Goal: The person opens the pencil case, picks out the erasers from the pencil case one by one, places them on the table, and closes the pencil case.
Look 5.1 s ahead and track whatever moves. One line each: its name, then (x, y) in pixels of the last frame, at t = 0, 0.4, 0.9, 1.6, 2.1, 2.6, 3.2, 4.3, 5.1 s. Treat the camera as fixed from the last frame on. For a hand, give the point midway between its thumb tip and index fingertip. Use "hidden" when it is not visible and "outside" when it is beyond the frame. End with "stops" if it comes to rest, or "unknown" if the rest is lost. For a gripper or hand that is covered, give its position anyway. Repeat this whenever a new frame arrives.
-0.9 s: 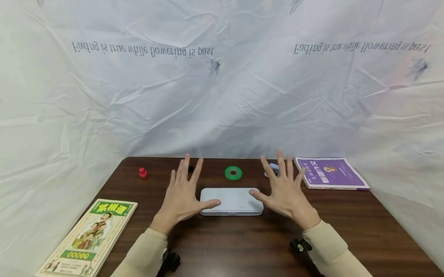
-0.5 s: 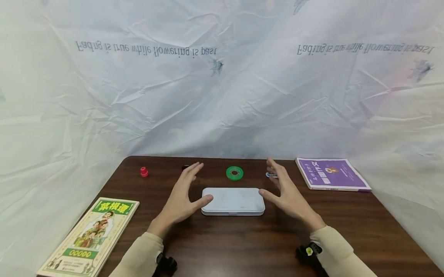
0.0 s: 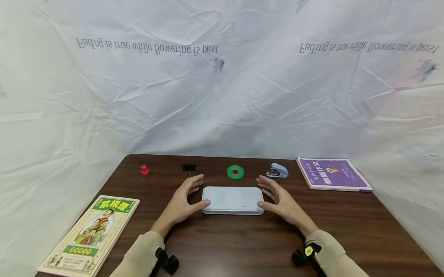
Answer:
pale blue pencil case: (233, 200) (233, 200) (233, 200) (233, 197) (233, 192) stops
gray eraser: hidden hidden hidden (252, 195) (252, 195) (252, 195) (252, 195) (271, 180) (303, 200)
left hand: (207, 190) (213, 199) (214, 200) (212, 196) (211, 198) stops
right hand: (261, 190) (254, 200) (254, 202) (259, 182) (262, 180) (265, 174) (251, 196) (275, 183) (304, 203)

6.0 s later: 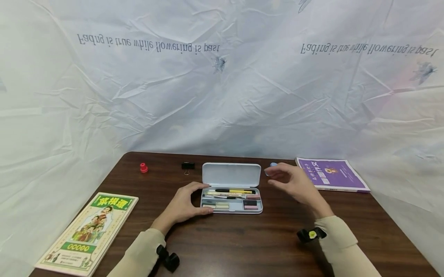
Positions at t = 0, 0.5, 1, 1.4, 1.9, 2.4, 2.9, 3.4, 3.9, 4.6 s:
salmon pink eraser: (253, 196) (252, 197) (253, 192) (272, 178) (302, 189) (308, 209) (310, 213) stops
right hand: (270, 179) (252, 196) (254, 194) (276, 180) (306, 192) (308, 213) (303, 205) (264, 188) (248, 203) (248, 205)

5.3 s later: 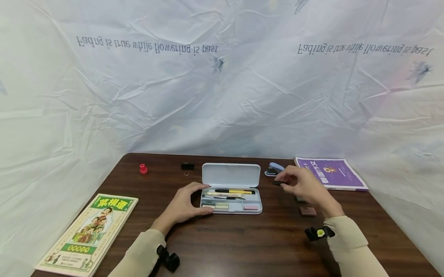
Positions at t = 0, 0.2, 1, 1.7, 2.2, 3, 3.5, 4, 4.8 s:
black eraser: (279, 182) (281, 190) (282, 197) stops
light pink eraser: (250, 207) (250, 207) (250, 207) (248, 207) (248, 206) (285, 200) (285, 210) stops
right hand: (281, 186) (284, 192) (276, 187) (249, 207) (248, 208) (286, 202) (287, 213) (274, 192) (227, 186)

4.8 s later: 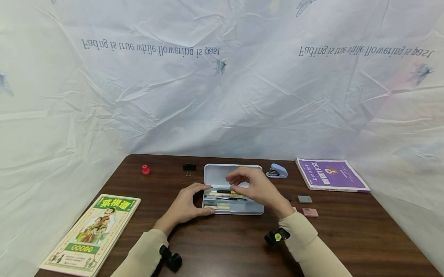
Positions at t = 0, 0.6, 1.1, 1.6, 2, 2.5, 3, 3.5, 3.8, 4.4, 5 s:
pale green eraser: (223, 205) (223, 205) (222, 205) (222, 205) (223, 205) (232, 195) (280, 186) (313, 220) (313, 226) stops
right hand: (229, 187) (222, 208) (223, 209) (222, 207) (223, 206) (232, 197) (283, 190) (316, 224) (316, 231) (299, 208) (253, 182)

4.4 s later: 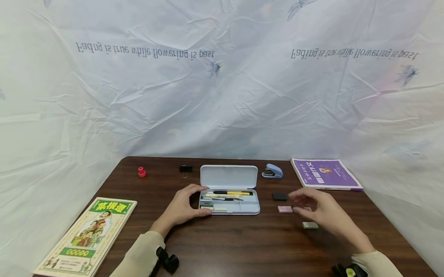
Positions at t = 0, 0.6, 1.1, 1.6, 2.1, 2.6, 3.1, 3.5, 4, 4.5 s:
cream white eraser: (220, 209) (220, 209) (220, 209) (220, 209) (217, 208) (217, 208) (222, 200) (253, 178) (300, 200) (314, 230)
right hand: (293, 207) (248, 182) (223, 192) (217, 209) (216, 210) (217, 210) (224, 202) (257, 181) (304, 204) (318, 234)

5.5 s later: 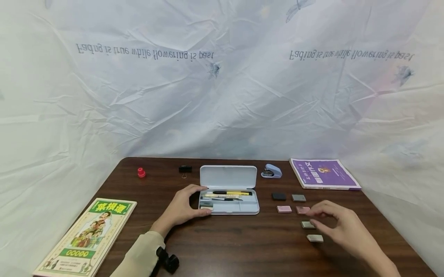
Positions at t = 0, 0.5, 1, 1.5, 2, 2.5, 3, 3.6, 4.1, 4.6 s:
blue-gray eraser: (206, 204) (206, 204) (206, 204) (206, 204) (205, 204) (224, 181) (266, 176) (288, 210) (288, 224) (291, 224)
right hand: (312, 222) (273, 196) (225, 181) (205, 200) (205, 205) (226, 182) (272, 179) (293, 215) (291, 230) (282, 209)

